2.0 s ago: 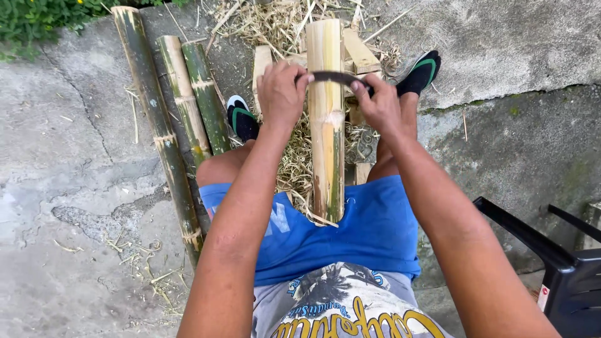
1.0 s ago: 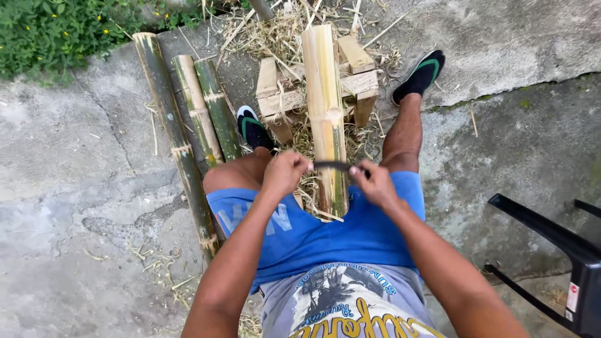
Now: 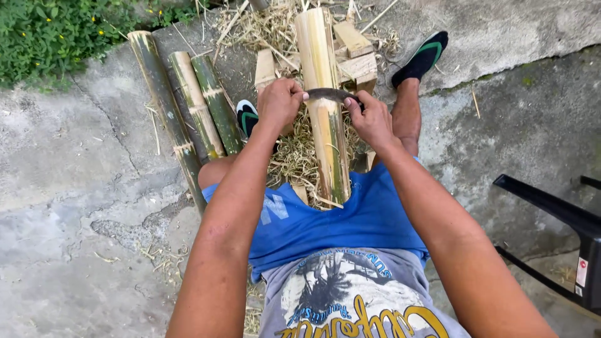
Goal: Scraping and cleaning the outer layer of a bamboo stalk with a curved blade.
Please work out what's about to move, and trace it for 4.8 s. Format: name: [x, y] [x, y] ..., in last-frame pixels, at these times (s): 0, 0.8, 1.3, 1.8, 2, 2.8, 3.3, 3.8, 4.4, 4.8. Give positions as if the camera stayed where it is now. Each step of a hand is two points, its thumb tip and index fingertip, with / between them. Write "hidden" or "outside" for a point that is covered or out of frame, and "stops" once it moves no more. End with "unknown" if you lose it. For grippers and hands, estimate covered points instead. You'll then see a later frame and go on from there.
curved metal sickle blade with dark handle: [336, 94] [341, 106] [344, 181] [333, 101] [335, 120] [327, 100] [337, 146] [342, 177] [334, 102] [341, 133]
left hand: [305, 95]/[299, 97] [311, 108]/[305, 110] [318, 196]/[312, 196] [302, 105]/[295, 108] [305, 123]/[298, 128] [298, 105]/[291, 106] [307, 151]/[300, 153] [317, 188]/[312, 188] [306, 107]/[298, 110] [311, 140]/[305, 142]
right hand: [348, 99]/[355, 103] [355, 108]/[363, 112] [358, 182]/[361, 180] [344, 105]/[350, 106] [347, 122]/[353, 123] [339, 105]/[345, 106] [348, 148]/[356, 150] [356, 178]/[359, 178] [345, 105]/[351, 111] [351, 137]/[356, 140]

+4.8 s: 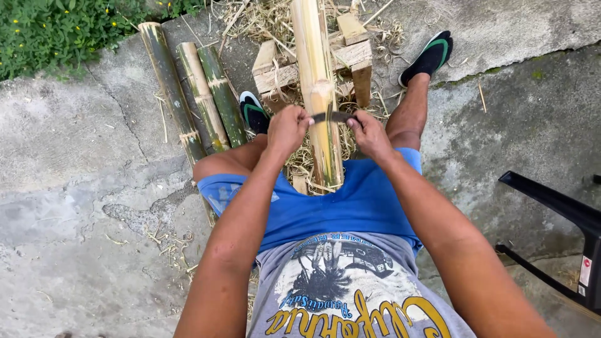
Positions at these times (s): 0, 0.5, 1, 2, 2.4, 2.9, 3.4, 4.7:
curved metal sickle blade with dark handle: [339, 116] [337, 174] [328, 80] [340, 181] [334, 131] [332, 180] [335, 89] [347, 116]
left hand: [310, 122]/[304, 124] [313, 188]/[310, 189] [299, 85]/[294, 86] [316, 193]/[312, 192] [303, 140]/[301, 142] [309, 189]/[306, 187] [310, 92]/[305, 94] [335, 177]/[325, 168]
right hand: [349, 120]/[354, 124] [353, 173]/[356, 171] [340, 84]/[345, 88] [352, 179]/[358, 178] [347, 134]/[350, 133] [341, 177]/[350, 178] [349, 93]/[351, 94] [366, 128]/[363, 133]

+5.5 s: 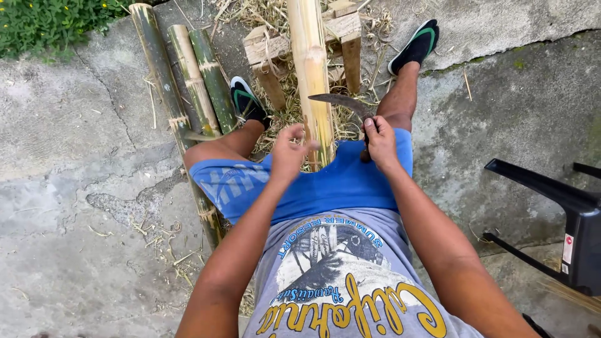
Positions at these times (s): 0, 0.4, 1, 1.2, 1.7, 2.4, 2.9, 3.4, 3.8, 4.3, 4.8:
curved metal sickle blade with dark handle: [349, 102] [361, 104] [379, 57] [383, 48] outside outside [320, 37] [314, 44] [317, 36] [314, 1] outside
pale peeled bamboo stalk: [310, 60] [310, 60] [310, 60] [315, 69] [318, 62] [314, 83] [313, 89] stops
left hand: [302, 134]/[295, 123] [332, 158]/[328, 156] [310, 115]/[283, 102] [349, 115]/[304, 97] [343, 110]/[302, 94] [328, 129]/[322, 112] [285, 78]/[285, 78] [278, 29]/[285, 39] [282, 24]/[288, 36] outside/[280, 0] outside
right hand: [367, 118]/[364, 125] [375, 123]/[371, 130] [384, 92]/[379, 94] [385, 85]/[381, 87] [404, 22]/[399, 31] [361, 19]/[364, 16] [342, 61]/[339, 49] [343, 39]/[336, 25] [350, 30]/[341, 19] outside outside

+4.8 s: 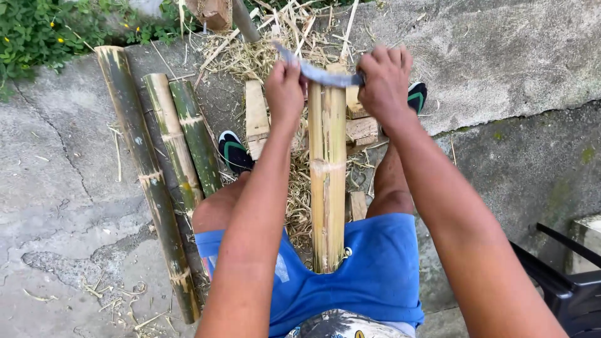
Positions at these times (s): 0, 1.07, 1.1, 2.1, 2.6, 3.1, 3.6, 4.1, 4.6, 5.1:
curved metal sickle blade with dark handle: [336, 81] [335, 79] [336, 92] [337, 124] [331, 60] [336, 120] [330, 80] [331, 106] [333, 106] [330, 103]
left hand: [295, 62]/[304, 73] [297, 59]/[301, 75] [298, 70]/[301, 85] [301, 109]/[307, 121] [291, 42]/[300, 54] [301, 104]/[308, 115] [291, 59]/[298, 72] [292, 97]/[300, 106] [294, 94]/[300, 108] [293, 96]/[301, 102]
right hand: [367, 72]/[363, 73] [368, 79]/[365, 76] [368, 88]/[365, 84] [371, 119]/[366, 112] [365, 56]/[362, 58] [371, 113]/[364, 107] [365, 76]/[360, 71] [366, 96]/[362, 91] [371, 94]/[367, 95] [367, 80]/[363, 84]

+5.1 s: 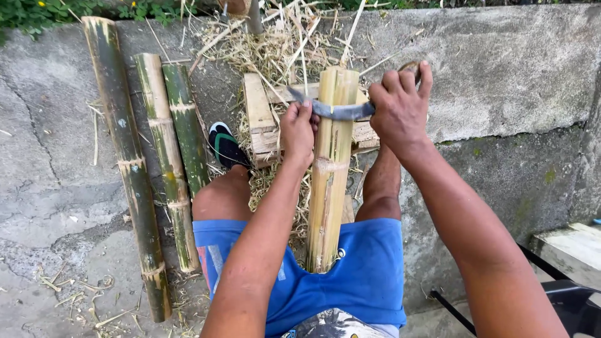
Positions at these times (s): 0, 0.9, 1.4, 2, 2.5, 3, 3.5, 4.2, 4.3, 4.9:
curved metal sickle blade with dark handle: [345, 113] [356, 97] [349, 149] [347, 167] [337, 209] [350, 116] [348, 124] [343, 152] [341, 167] [334, 207]
left hand: [308, 102]/[316, 109] [321, 95]/[315, 98] [314, 149]/[308, 152] [315, 163]/[309, 162] [305, 205]/[302, 206] [318, 112]/[311, 118] [318, 124]/[309, 128] [310, 154]/[303, 156] [311, 164]/[305, 166] [299, 204]/[295, 201]
right hand: [384, 96]/[380, 98] [367, 104]/[378, 108] [360, 161]/[370, 164] [359, 176]/[367, 175] [351, 215]/[359, 217] [365, 123]/[367, 128] [358, 129]/[365, 134] [355, 160]/[359, 164] [354, 176]/[358, 178] [346, 212]/[352, 211]

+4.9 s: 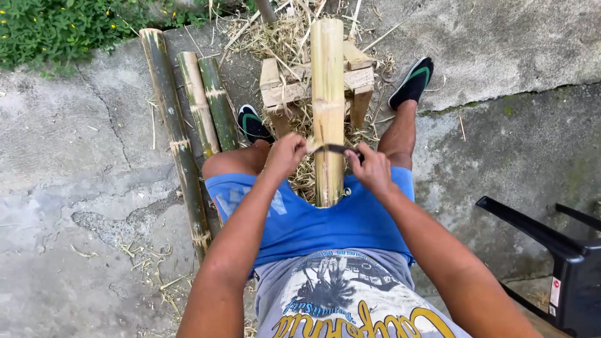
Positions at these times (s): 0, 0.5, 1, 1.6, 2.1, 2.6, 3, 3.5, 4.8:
curved metal sickle blade with dark handle: [338, 148] [343, 156] [342, 41] [341, 92] [340, 185] [344, 64] [345, 94] [345, 174] [336, 162]
left hand: [306, 149]/[303, 147] [318, 156]/[313, 155] [314, 42]/[309, 46] [314, 92]/[309, 98] [316, 194]/[312, 194] [318, 60]/[312, 62] [318, 93]/[312, 94] [321, 182]/[319, 182] [311, 164]/[308, 165]
right hand: [348, 149]/[357, 152] [354, 160]/[357, 160] [355, 45]/[359, 50] [352, 92]/[359, 100] [349, 184]/[355, 186] [355, 68]/[359, 73] [357, 98]/[360, 101] [360, 175]/[364, 175] [348, 164]/[355, 167]

